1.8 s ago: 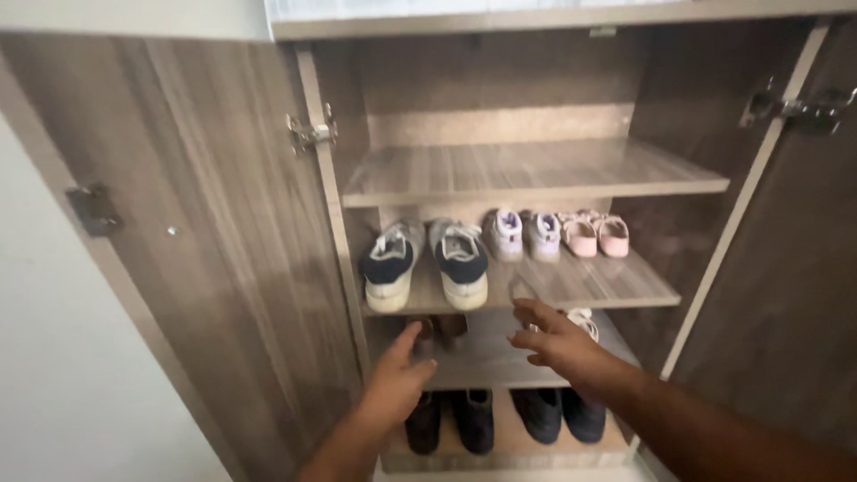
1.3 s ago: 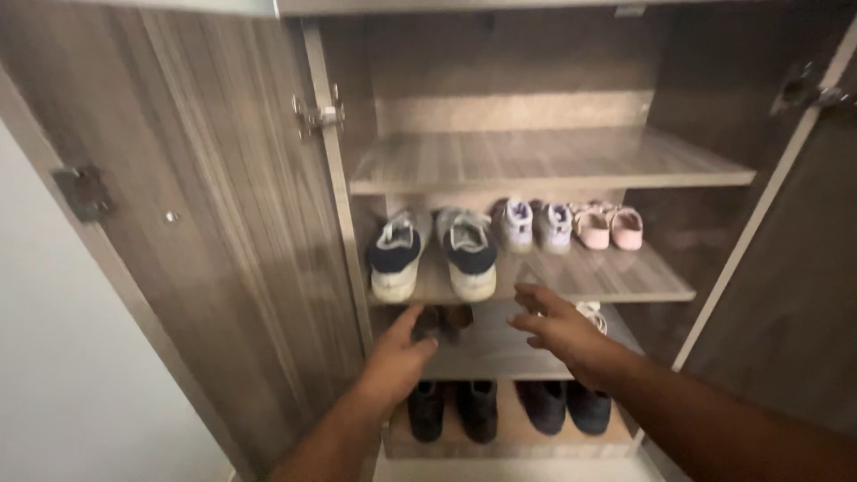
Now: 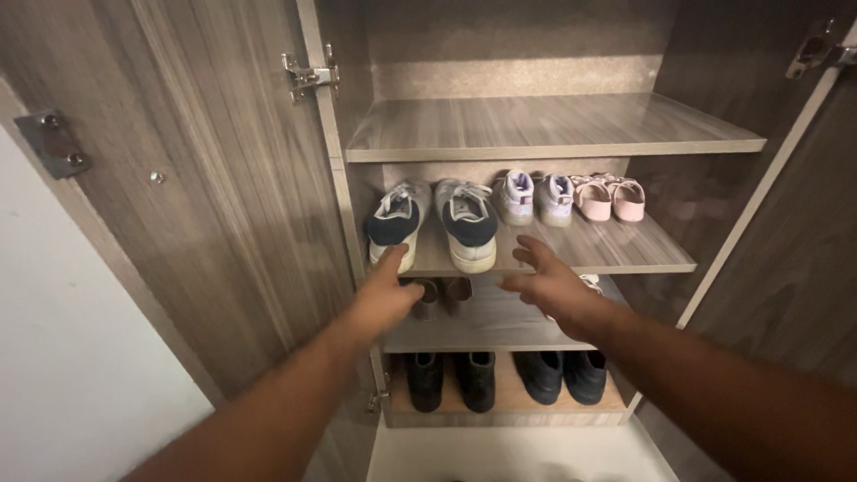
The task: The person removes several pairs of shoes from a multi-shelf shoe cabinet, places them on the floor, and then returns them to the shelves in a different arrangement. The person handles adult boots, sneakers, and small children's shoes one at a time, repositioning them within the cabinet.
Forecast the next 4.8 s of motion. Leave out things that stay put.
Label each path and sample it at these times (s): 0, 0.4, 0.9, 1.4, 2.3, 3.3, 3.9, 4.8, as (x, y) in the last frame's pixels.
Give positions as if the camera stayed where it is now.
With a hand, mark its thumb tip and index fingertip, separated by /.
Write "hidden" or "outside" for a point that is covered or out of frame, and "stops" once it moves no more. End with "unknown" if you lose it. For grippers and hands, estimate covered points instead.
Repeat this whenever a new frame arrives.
white sneaker with navy heel: (467, 224) (467, 224) (467, 224) (467, 224) (470, 216) (468, 209) (474, 226) (486, 241)
left hand: (419, 288)/(403, 245) (421, 286)/(412, 244) (451, 301)/(438, 259) (463, 254)/(452, 229) (488, 250)/(469, 220) (492, 256)/(481, 206) (475, 248)/(480, 227) (494, 260)/(493, 244)
right hand: (500, 279)/(522, 243) (501, 269)/(515, 228) (515, 274)/(527, 230) (517, 251)/(529, 211) (498, 263)/(510, 220) (513, 268)/(515, 231) (514, 273)/(524, 239) (511, 237)/(504, 257)

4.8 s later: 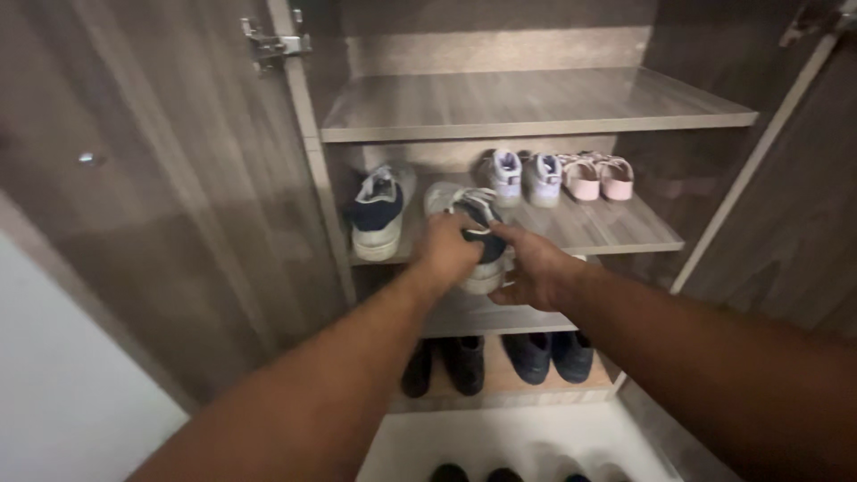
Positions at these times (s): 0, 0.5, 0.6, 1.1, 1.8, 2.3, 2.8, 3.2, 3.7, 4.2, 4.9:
white sneaker with navy heel: (470, 228) (466, 222) (467, 221) (466, 213) (466, 212) (463, 212) (463, 213) (467, 216) (473, 241) (472, 247) (470, 256)
left hand: (478, 247)/(477, 230) (482, 273)/(483, 234) (490, 269)/(489, 237) (496, 264)/(490, 244) (493, 265)/(490, 252) (492, 268)/(487, 249) (493, 267)/(492, 253) (491, 269)/(486, 262) (467, 250)/(437, 244) (474, 252)/(463, 248) (468, 262)/(472, 266)
right hand: (495, 223)/(488, 243) (493, 220)/(484, 240) (496, 221)/(488, 240) (494, 223)/(486, 246) (492, 231)/(493, 255) (491, 229)/(488, 250) (489, 230)/(485, 245) (490, 236)/(490, 258) (505, 256)/(505, 276) (503, 255)/(509, 278) (509, 261)/(500, 267)

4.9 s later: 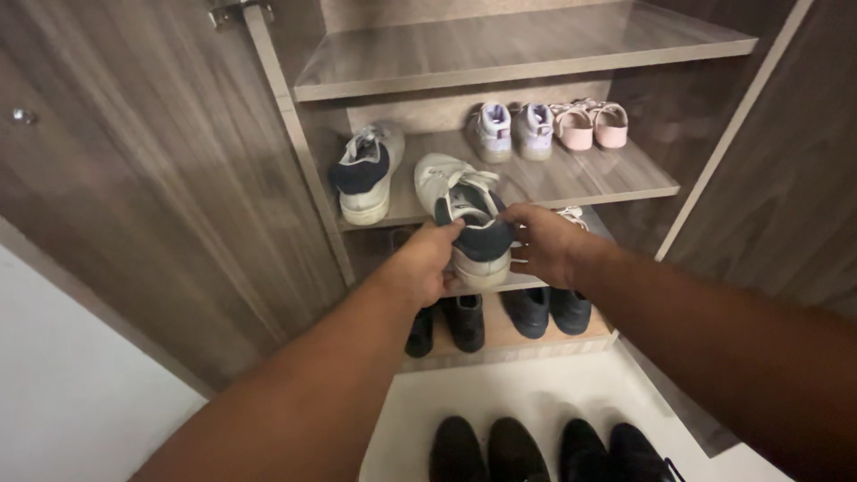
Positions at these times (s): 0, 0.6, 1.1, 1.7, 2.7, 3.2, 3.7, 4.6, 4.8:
white sneaker with navy heel: (463, 214) (462, 219) (466, 221) (469, 240) (505, 419) outside outside outside outside
left hand: (462, 220)/(467, 224) (456, 243)/(441, 226) (458, 236)/(453, 229) (471, 249)/(470, 240) (506, 466)/(498, 416) outside/(480, 478) outside outside outside
right hand: (503, 216)/(495, 223) (502, 241)/(491, 241) (493, 221)/(482, 225) (503, 244)/(492, 245) (550, 456)/(532, 422) outside outside outside outside

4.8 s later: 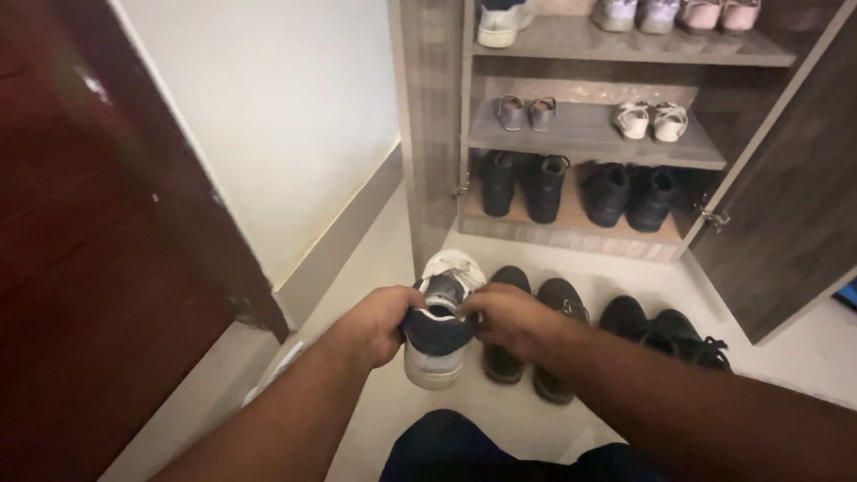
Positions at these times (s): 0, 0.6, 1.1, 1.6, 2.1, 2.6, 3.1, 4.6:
white sneaker with navy heel: (441, 315) (406, 322) (410, 320) (414, 346) (418, 350) (413, 350) (395, 328) (395, 328)
left hand: (424, 302)/(429, 303) (375, 316)/(380, 313) (381, 312)/(383, 307) (394, 321)/(363, 314) (413, 332)/(379, 322) (420, 329)/(424, 329) (391, 342)/(377, 343) (495, 139)/(488, 123)
right hand: (459, 307)/(455, 303) (411, 318)/(407, 312) (412, 297)/(413, 280) (424, 301)/(428, 315) (439, 309)/(439, 314) (442, 346)/(429, 335) (465, 301)/(464, 309) (599, 127)/(591, 120)

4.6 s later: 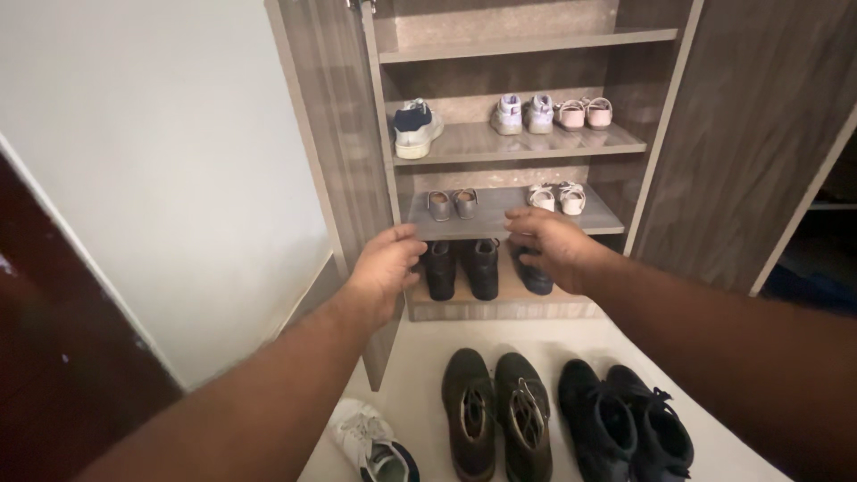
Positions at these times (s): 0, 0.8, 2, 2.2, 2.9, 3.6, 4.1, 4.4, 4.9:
white sneaker with navy heel: (415, 127) (415, 127) (415, 127) (422, 122) (429, 127) (429, 124) (434, 130) (435, 129) (434, 137)
left hand: (422, 246)/(415, 229) (422, 217)/(418, 207) (398, 99)/(416, 116) (401, 94)/(426, 113) (425, 99)/(431, 114) (434, 104)/(440, 112) (435, 112)/(440, 124) (436, 108)/(438, 120) (435, 120)/(417, 130)
right hand: (511, 224)/(505, 216) (468, 200)/(468, 193) (435, 112)/(436, 110) (427, 110)/(425, 112) (438, 105)/(443, 111) (444, 113)/(440, 117) (451, 106)/(445, 123) (454, 106)/(455, 122) (444, 130)/(456, 126)

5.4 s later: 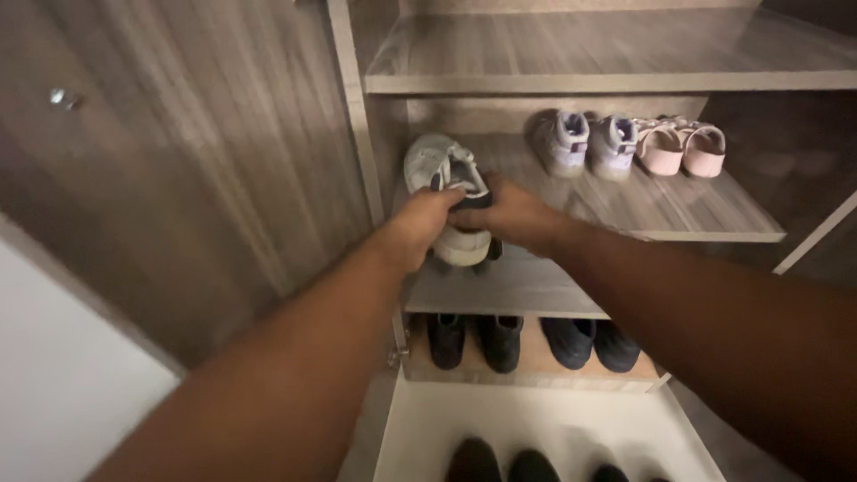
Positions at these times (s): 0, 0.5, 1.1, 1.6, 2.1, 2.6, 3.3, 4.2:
white sneaker with navy heel: (449, 194) (450, 195) (452, 195) (451, 202) (449, 200) (449, 203) (448, 217) (452, 215)
left hand: (458, 186)/(465, 195) (442, 194)/(447, 199) (436, 191)/(437, 194) (442, 218)/(441, 220) (432, 225)/(428, 225) (442, 226)/(427, 220) (440, 239)/(436, 229) (446, 239)/(447, 227)
right hand: (446, 217)/(458, 187) (476, 181)/(475, 193) (482, 203)/(483, 208) (482, 206)/(477, 216) (481, 211)/(476, 216) (483, 214)/(480, 219) (485, 245)/(475, 207) (484, 250)/(477, 211)

